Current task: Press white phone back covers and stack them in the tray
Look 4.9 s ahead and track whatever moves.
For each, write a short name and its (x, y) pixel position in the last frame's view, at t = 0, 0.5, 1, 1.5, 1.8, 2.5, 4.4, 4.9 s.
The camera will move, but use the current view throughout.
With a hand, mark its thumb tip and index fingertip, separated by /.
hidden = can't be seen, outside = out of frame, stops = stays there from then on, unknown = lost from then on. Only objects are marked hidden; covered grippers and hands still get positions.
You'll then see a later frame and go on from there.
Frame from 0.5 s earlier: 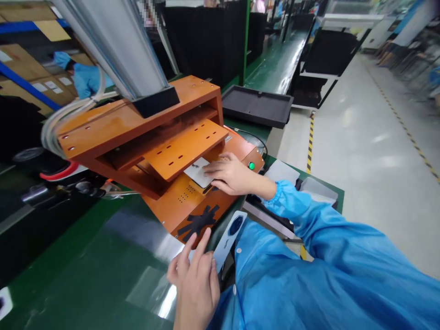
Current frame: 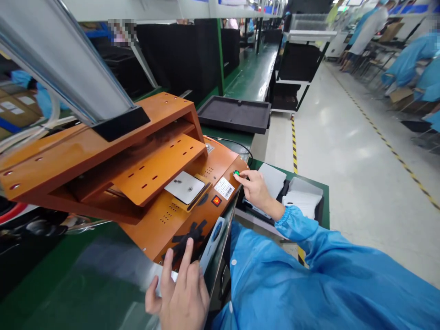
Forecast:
white phone back cover: (212, 244) (289, 205) (291, 216) (269, 240) (269, 240) hidden hidden hidden
clear plastic backing sheet: outside outside outside (119, 316) outside outside outside hidden
left hand: (196, 272)/(199, 269) (249, 287)/(241, 256) (246, 312)/(248, 293) outside outside outside outside outside
right hand: (246, 183)/(237, 177) (283, 207)/(283, 206) (292, 216)/(293, 217) outside outside outside outside outside

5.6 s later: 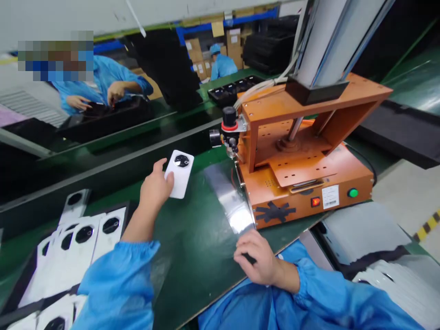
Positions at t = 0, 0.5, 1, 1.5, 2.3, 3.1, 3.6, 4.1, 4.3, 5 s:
white phone back cover: hidden hidden hidden hidden hidden hidden hidden (304, 196) (286, 240) (300, 274)
white phone back cover: (178, 174) (207, 255) (206, 253) (205, 253) (207, 252) (224, 257) (385, 234) (353, 206) (306, 178) (302, 177)
small clear protective film: hidden (212, 224) (199, 240) (199, 238) (199, 238) hidden hidden hidden hidden hidden
left hand: (172, 177)/(167, 169) (215, 273)/(202, 252) (224, 282)/(215, 262) stops
right hand: (239, 259)/(237, 261) (216, 225)/(217, 229) (202, 233)/(204, 236) (200, 232)/(203, 237) (201, 230)/(205, 233) (244, 275)/(235, 271) (414, 273)/(400, 259) (374, 232)/(361, 223) (320, 197)/(306, 191) unknown

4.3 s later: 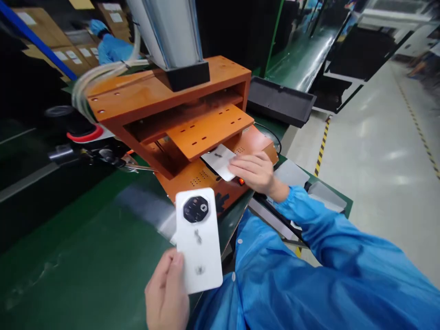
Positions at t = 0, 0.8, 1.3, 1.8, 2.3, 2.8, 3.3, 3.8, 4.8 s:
white phone back cover: (199, 239) (233, 256) (236, 222) (263, 236) (307, 221) (299, 215) (299, 215) (299, 215) hidden
small clear protective film: hidden hidden hidden hidden hidden hidden hidden (167, 276) (179, 276)
left hand: (183, 251)/(190, 256) (216, 269)/(225, 268) (218, 234)/(219, 233) unknown

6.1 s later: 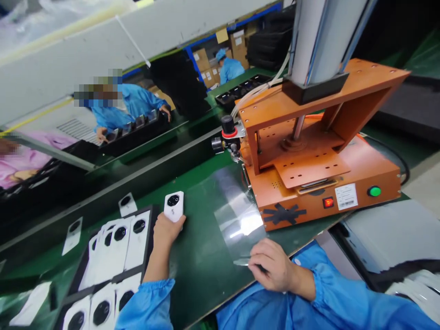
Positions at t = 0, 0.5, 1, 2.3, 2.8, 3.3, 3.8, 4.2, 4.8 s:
white phone back cover: hidden (194, 245) (219, 262) (220, 257) (216, 262) (259, 254) (385, 234) (390, 225) (357, 188)
small clear protective film: (241, 262) (224, 249) (210, 238) (209, 246) hidden hidden hidden hidden hidden
left hand: (184, 216)/(166, 215) (205, 254)/(177, 240) (225, 296)/(220, 272) (236, 287)/(224, 267) (232, 292)/(224, 273) unknown
right hand: (254, 263)/(251, 266) (244, 265)/(242, 267) (218, 230)/(217, 234) (213, 238)/(215, 241) (222, 275)/(214, 264) (295, 280)/(280, 266) (437, 274)/(428, 267) (439, 268)/(422, 255) (379, 210)/(368, 202)

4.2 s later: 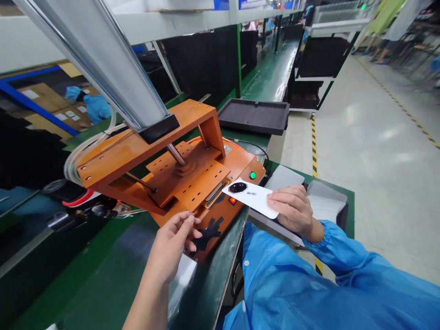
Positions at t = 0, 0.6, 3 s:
white phone back cover: hidden (207, 190) (314, 221)
white phone back cover: (252, 196) (234, 180) hidden
left hand: (198, 216)/(195, 217) (205, 193)/(207, 191) (252, 304)/(259, 295)
right hand: (277, 206)/(268, 205) (251, 187)/(242, 186) (316, 225)/(316, 221)

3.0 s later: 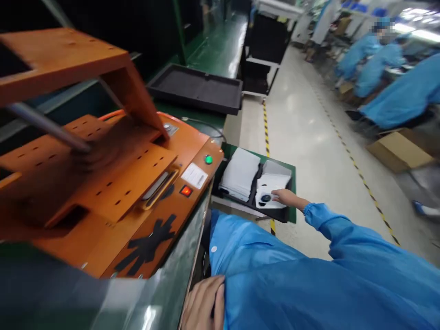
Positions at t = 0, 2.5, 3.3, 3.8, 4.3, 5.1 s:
white phone back cover: (271, 194) (253, 211) hidden hidden hidden hidden
left hand: (220, 289)/(227, 278) outside outside outside outside outside
right hand: (273, 198)/(272, 194) (154, 318)/(147, 325) outside outside outside outside

